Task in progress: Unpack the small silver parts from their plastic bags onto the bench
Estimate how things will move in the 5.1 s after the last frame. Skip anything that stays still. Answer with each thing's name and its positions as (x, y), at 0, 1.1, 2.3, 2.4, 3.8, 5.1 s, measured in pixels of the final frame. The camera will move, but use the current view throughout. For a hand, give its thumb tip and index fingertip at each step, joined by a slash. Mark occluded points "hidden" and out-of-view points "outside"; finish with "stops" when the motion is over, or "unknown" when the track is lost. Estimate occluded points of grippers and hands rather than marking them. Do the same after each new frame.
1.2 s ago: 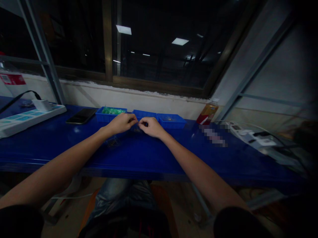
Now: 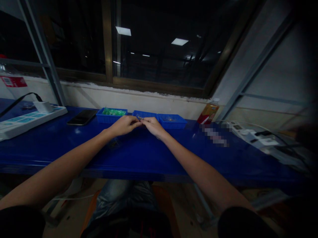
small clear plastic bag: (140, 120) (142, 123) (134, 121) (136, 122) (169, 113) hidden
small clear plastic bag: (113, 145) (113, 145) (113, 145) (113, 145) (130, 128) (136, 119)
left hand: (141, 123)/(139, 125) (138, 122)/(140, 121) (132, 119)/(133, 115) (133, 120)/(135, 116) (130, 131)/(132, 127) (137, 122)/(136, 116)
right hand: (140, 120)/(139, 126) (137, 128)/(139, 130) (143, 122)/(138, 121) (141, 120)/(139, 118) (164, 110)/(163, 112) (143, 118)/(143, 120)

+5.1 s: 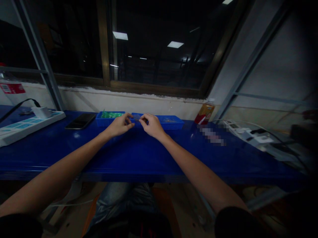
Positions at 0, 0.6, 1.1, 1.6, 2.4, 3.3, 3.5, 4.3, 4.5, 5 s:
small clear plastic bag: (133, 122) (136, 125) (136, 123) (130, 123) (142, 116) (138, 118) (133, 118) (137, 120) (137, 119) (132, 117)
left hand: (134, 124)/(133, 118) (136, 125)/(138, 118) (135, 128)/(139, 117) (125, 123)/(129, 122) (133, 121)/(136, 122) (136, 121)/(138, 122) (129, 110)/(133, 122) (135, 123)/(136, 123) (136, 120)/(135, 124) (130, 116)/(133, 119)
right hand: (140, 120)/(140, 122) (142, 121)/(138, 123) (143, 120)/(139, 123) (135, 121)/(132, 118) (144, 115)/(144, 118) (140, 116)/(138, 123) (138, 120)/(134, 120) unknown

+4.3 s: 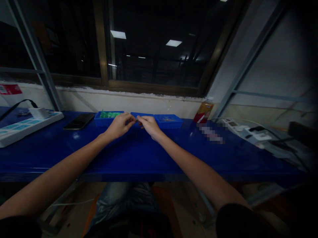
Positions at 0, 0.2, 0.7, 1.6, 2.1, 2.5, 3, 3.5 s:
small clear plastic bag: (136, 120) (136, 119) (131, 116) (136, 118) (134, 118) (135, 114) (146, 105) hidden
left hand: (134, 122)/(135, 122) (135, 119)/(134, 124) (129, 116)/(132, 118) (135, 121)/(134, 118) (132, 120)/(133, 120) (130, 117)/(132, 116) (132, 121)/(135, 113) (139, 127)/(141, 118)

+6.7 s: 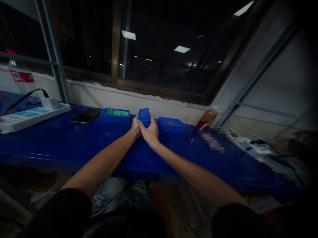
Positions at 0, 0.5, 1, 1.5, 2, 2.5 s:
right hand: (139, 121)/(147, 113) (136, 117)/(142, 110) (138, 114)/(145, 112) (139, 115)/(144, 112) (142, 114)/(145, 111) (156, 112)/(153, 111)

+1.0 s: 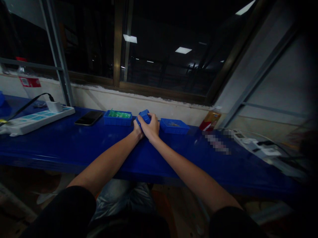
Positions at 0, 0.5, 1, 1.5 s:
right hand: (140, 116)/(147, 114) (141, 117)/(146, 114) (144, 116)/(147, 112) (158, 113)/(155, 113)

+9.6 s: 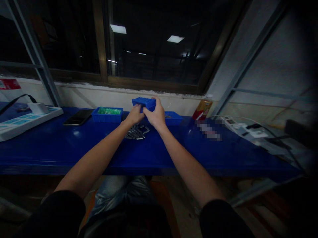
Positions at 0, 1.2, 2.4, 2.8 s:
blue plastic bin: (144, 104) (145, 102) (139, 115) (139, 117)
left hand: (146, 111)/(147, 108) (150, 114)/(148, 112) (142, 116)/(142, 117) (142, 117)/(141, 117)
right hand: (145, 108)/(151, 97) (158, 100)/(162, 99) (152, 121)/(152, 111) (152, 121)/(151, 113)

